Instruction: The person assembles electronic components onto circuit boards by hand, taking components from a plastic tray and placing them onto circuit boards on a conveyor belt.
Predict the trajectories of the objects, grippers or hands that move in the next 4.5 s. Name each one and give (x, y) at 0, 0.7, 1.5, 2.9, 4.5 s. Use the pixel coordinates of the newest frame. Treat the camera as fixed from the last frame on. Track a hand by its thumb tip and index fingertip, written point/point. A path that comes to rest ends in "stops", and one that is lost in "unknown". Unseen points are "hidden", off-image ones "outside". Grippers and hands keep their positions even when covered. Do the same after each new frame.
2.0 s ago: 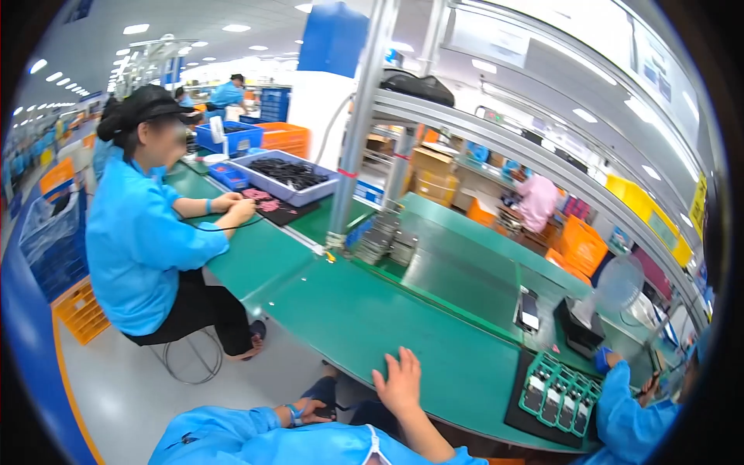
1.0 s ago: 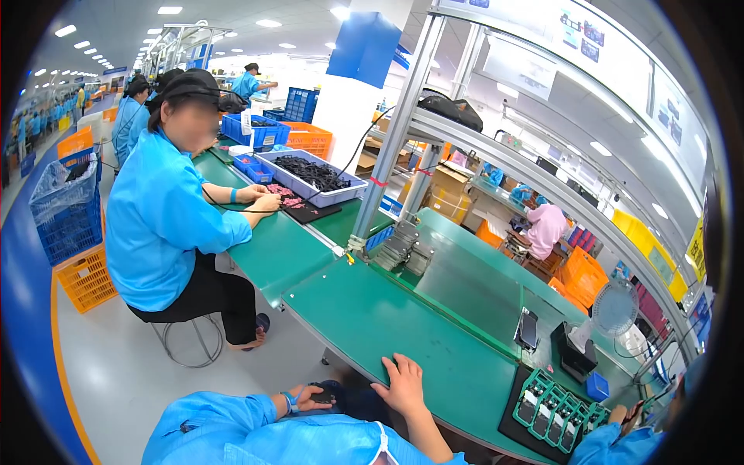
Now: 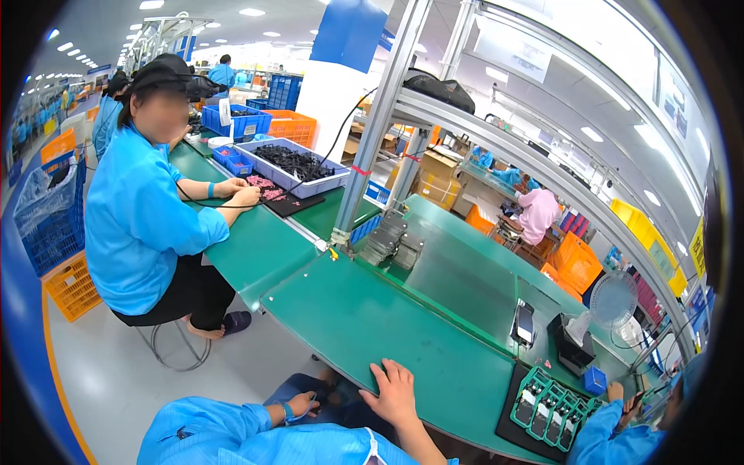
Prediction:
left hand: (319, 406)/(321, 403) (306, 396)/(312, 388) (313, 395)/(322, 392) (308, 394)/(318, 394) (307, 399)/(313, 403)

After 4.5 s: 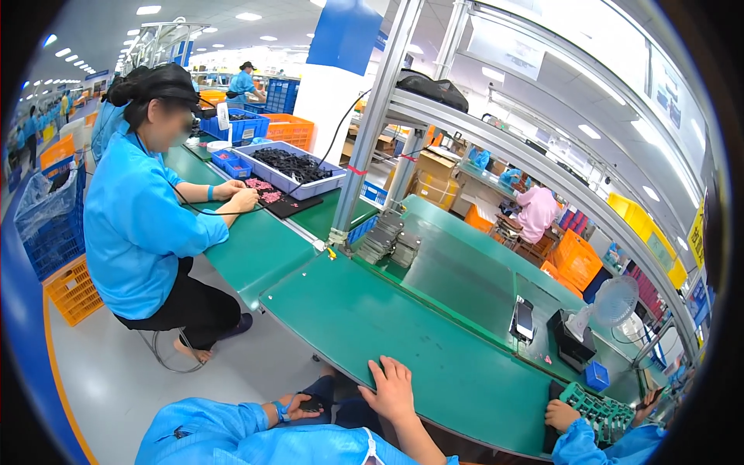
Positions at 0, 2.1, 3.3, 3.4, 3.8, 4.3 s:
left hand: (309, 397)/(315, 402) (319, 408)/(328, 412) stops

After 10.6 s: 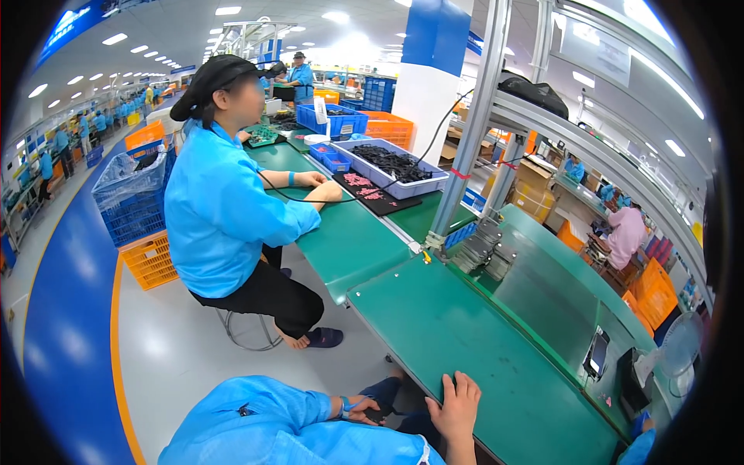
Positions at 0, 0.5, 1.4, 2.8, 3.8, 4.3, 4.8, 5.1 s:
small black plastic part: (374, 414) (372, 410) (382, 407) (380, 410) (389, 409) (384, 410) stops
left hand: (379, 410)/(383, 415) (377, 405)/(383, 411) (388, 404)/(395, 411) (386, 403)/(391, 412) (394, 403)/(402, 414) (390, 403)/(396, 415) (385, 403)/(393, 414) (384, 402)/(391, 411)

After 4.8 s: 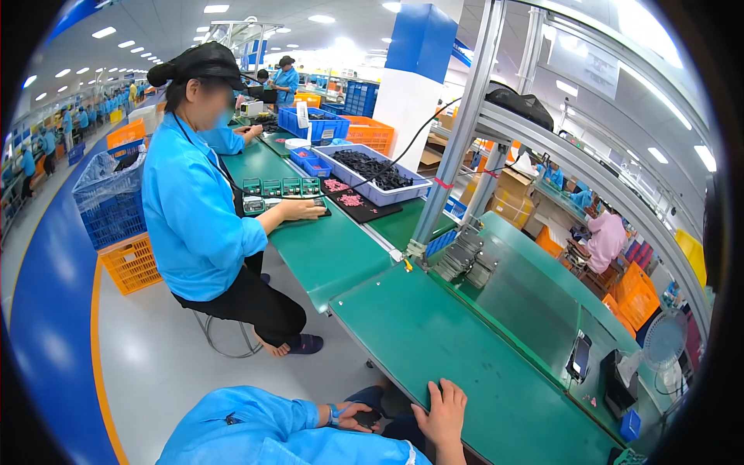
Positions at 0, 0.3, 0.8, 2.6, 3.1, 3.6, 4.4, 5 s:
left hand: (372, 411)/(380, 422) (371, 411)/(378, 419) (372, 410)/(380, 418) (369, 417)/(374, 420) (370, 417)/(375, 419) (369, 417)/(373, 419) (373, 420)/(376, 424) (383, 422)/(386, 427)

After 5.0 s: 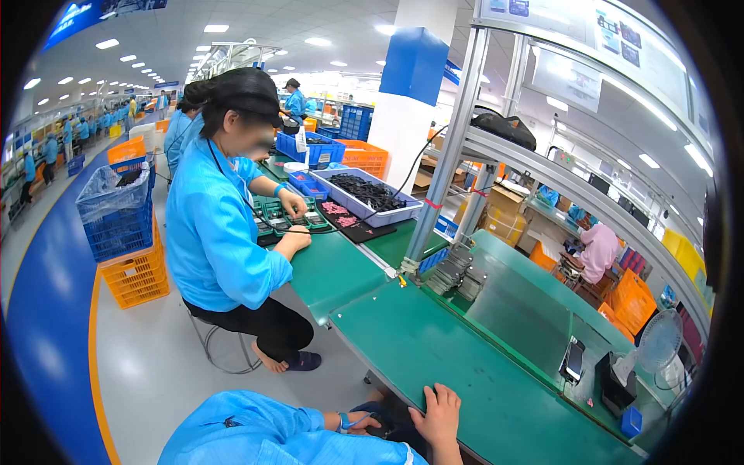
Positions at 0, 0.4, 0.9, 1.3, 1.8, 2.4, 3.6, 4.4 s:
right hand: (413, 412)/(428, 390) (411, 413)/(426, 391) (411, 407)/(426, 386) (411, 409)/(424, 387) (410, 408)/(424, 386) (409, 408)/(423, 386) (410, 405)/(425, 384) (431, 396)/(428, 387)

